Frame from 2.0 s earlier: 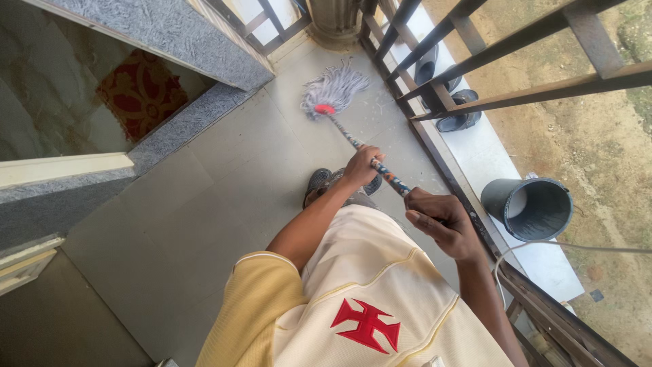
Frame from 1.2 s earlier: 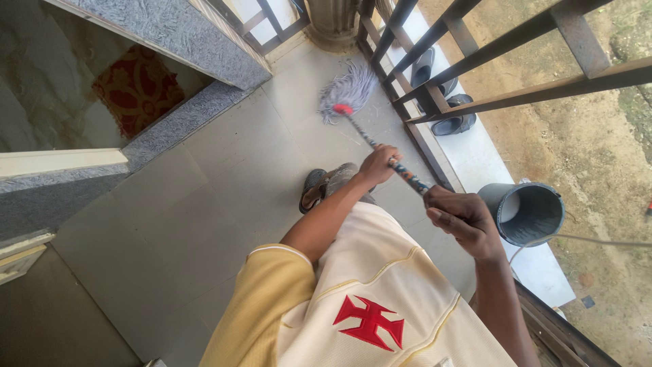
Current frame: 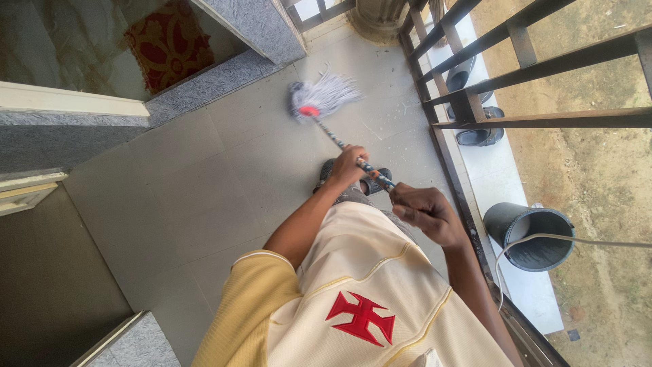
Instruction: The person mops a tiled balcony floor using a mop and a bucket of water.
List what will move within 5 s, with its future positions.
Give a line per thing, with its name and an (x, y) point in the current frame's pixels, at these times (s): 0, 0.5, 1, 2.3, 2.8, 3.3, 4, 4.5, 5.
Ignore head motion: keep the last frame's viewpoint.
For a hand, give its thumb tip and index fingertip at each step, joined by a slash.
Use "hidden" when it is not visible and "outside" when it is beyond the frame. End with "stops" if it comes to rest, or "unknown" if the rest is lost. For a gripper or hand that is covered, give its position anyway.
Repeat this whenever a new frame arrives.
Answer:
string mop with patterned handle: (339, 144) (372, 139) (318, 127) (335, 129) (385, 108) (344, 129) (365, 117) (293, 131) (315, 116)
left hand: (366, 160)/(363, 161) (399, 159)/(401, 157) (368, 153)/(352, 151) (373, 142)/(364, 147) (411, 135)/(395, 132) (389, 145)/(377, 150) (401, 145)/(388, 145) (346, 148)/(337, 154) (360, 138)/(349, 141)
right hand: (396, 209)/(421, 218) (426, 200)/(428, 224) (395, 194)/(386, 189) (417, 170)/(410, 179) (380, 191)/(398, 198) (411, 194)/(431, 211) (352, 184)/(357, 198) (336, 183)/(351, 208) (291, 179)/(305, 194)

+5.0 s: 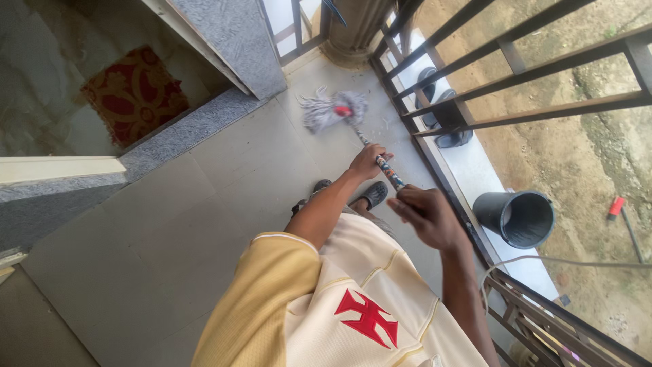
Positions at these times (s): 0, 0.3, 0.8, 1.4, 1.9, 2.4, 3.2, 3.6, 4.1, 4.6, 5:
string mop with patterned handle: (365, 141) (349, 145) (281, 189) (344, 174) (294, 220) (339, 185) (260, 193) (306, 142) (377, 107) (317, 137) (319, 136)
left hand: (393, 155)/(380, 160) (383, 158)/(374, 162) (325, 186)/(317, 194) (378, 174)/(369, 177) (335, 198)/(326, 201) (376, 177)/(367, 178) (306, 183)/(301, 184) (351, 151)/(344, 150) (401, 139)/(393, 136) (357, 157)/(349, 158) (356, 153)/(348, 158)
right hand: (391, 200)/(402, 212) (398, 198)/(411, 216) (361, 212)/(380, 230) (391, 235)/(401, 251) (412, 234)/(413, 258) (424, 229)/(416, 249) (349, 185)/(363, 210) (416, 149)/(411, 176) (406, 157)/(399, 172) (430, 160)/(433, 190) (390, 167)/(387, 192)

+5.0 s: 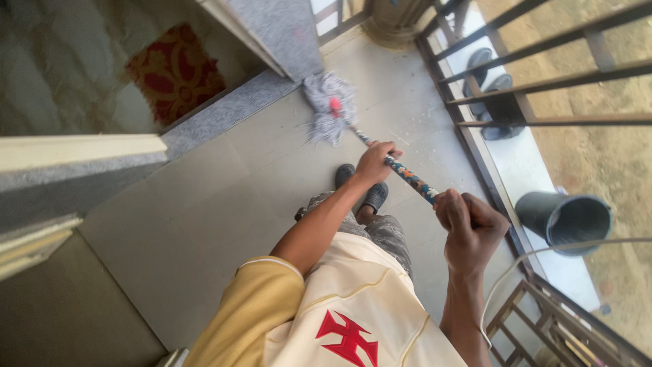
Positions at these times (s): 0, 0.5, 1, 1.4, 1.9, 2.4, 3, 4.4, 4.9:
string mop with patterned handle: (366, 140) (312, 172) (308, 218) (332, 215) (269, 257) (247, 291) (232, 284) (275, 350) (282, 339)
left hand: (402, 155)/(392, 159) (355, 172)/(348, 177) (353, 203)/(350, 205) (379, 203)/(373, 201) (315, 229)/(312, 225) (295, 244)/(291, 252) (280, 243)/(277, 246) (314, 298)/(314, 304) (317, 295)/(313, 301)
right hand: (450, 192)/(444, 219) (353, 243)/(374, 264) (396, 273)/(393, 296) (427, 286)/(420, 309) (334, 316)/(344, 339) (272, 346)/(294, 364) outside outside outside

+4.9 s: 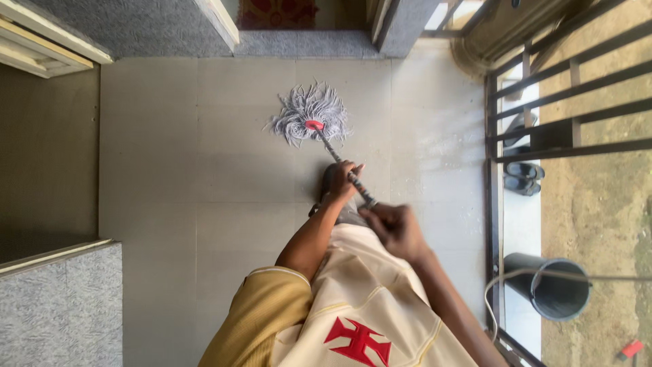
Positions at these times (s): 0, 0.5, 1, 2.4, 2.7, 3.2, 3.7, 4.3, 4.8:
string mop with patterned handle: (337, 159) (361, 176) (376, 178) (405, 138) (419, 143) (434, 142) (475, 144) (475, 146) (484, 165)
left hand: (364, 167)/(353, 175) (381, 186)/(372, 191) (397, 194)/(387, 198) (419, 172)/(409, 175) (427, 180)/(415, 182) (440, 171)/(430, 175) (482, 179)/(469, 175) (468, 172)/(454, 175) (471, 199)/(463, 194)
right hand: (365, 217)/(368, 224) (392, 232)/(407, 244) (409, 222)/(410, 232) (445, 178)/(457, 203) (466, 175)/(487, 203) (481, 191)/(494, 216) (618, 225)/(590, 228) (570, 217)/(543, 233) (584, 258)/(563, 273)

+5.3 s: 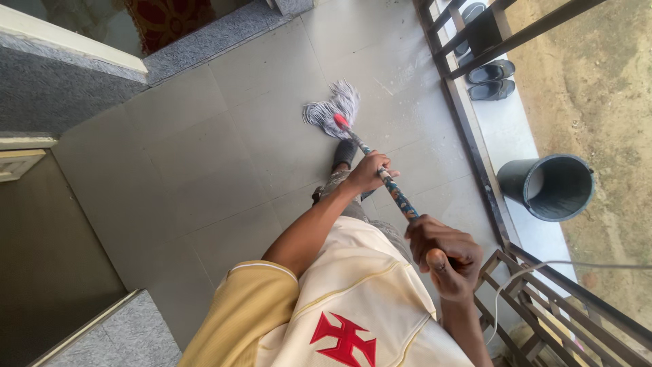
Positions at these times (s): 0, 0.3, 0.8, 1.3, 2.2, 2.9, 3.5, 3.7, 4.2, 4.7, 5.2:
string mop with patterned handle: (365, 149) (375, 133) (383, 117) (386, 83) (419, 50) (459, 53) (497, 77) (488, 57) (528, 25) outside outside
left hand: (397, 176)/(381, 173) (390, 163)/(385, 163) (394, 152)/(391, 150) (390, 124)/(389, 122) (421, 95)/(420, 93) (450, 95)/(449, 95) (483, 111)/(477, 112) (475, 100)/(468, 101) (507, 84)/(503, 79) (489, 50)/(487, 46) (510, 61)/(507, 55)
right hand: (430, 251)/(427, 264) (429, 254)/(432, 259) (427, 193)/(436, 217) (424, 159)/(439, 184) (461, 101)/(459, 127) (510, 123)/(533, 138) (565, 150)/(599, 161) (555, 141)/(589, 152) (618, 37)/(624, 66) (608, 14)/(617, 43) outside

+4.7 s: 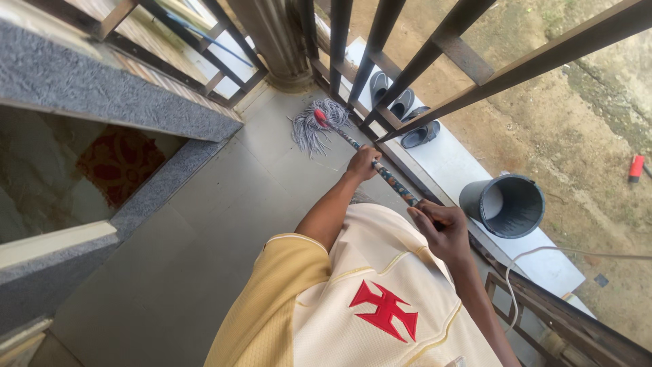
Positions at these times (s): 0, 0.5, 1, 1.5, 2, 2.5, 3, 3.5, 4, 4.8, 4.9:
string mop with patterned handle: (354, 144) (375, 152) (372, 151) (357, 161) (389, 174) (366, 166) (409, 204) (415, 204) (367, 251) (371, 252) (351, 262)
left hand: (377, 164)/(374, 163) (394, 176)/(389, 174) (396, 173)/(395, 171) (376, 181)/(372, 177) (407, 193)/(406, 193) (388, 186)/(387, 185) (429, 212)/(432, 211) (433, 212)/(429, 212) (390, 241)/(386, 241) (406, 237)/(402, 236) (387, 244)/(382, 240)
right hand: (411, 211)/(428, 227) (415, 214)/(430, 230) (451, 205)/(445, 226) (406, 234)/(426, 250) (443, 239)/(437, 252) (445, 238)/(444, 258) (511, 277)/(515, 300) (492, 301)/(514, 316) (468, 320)/(490, 334) (453, 354)/outside (432, 359)/outside

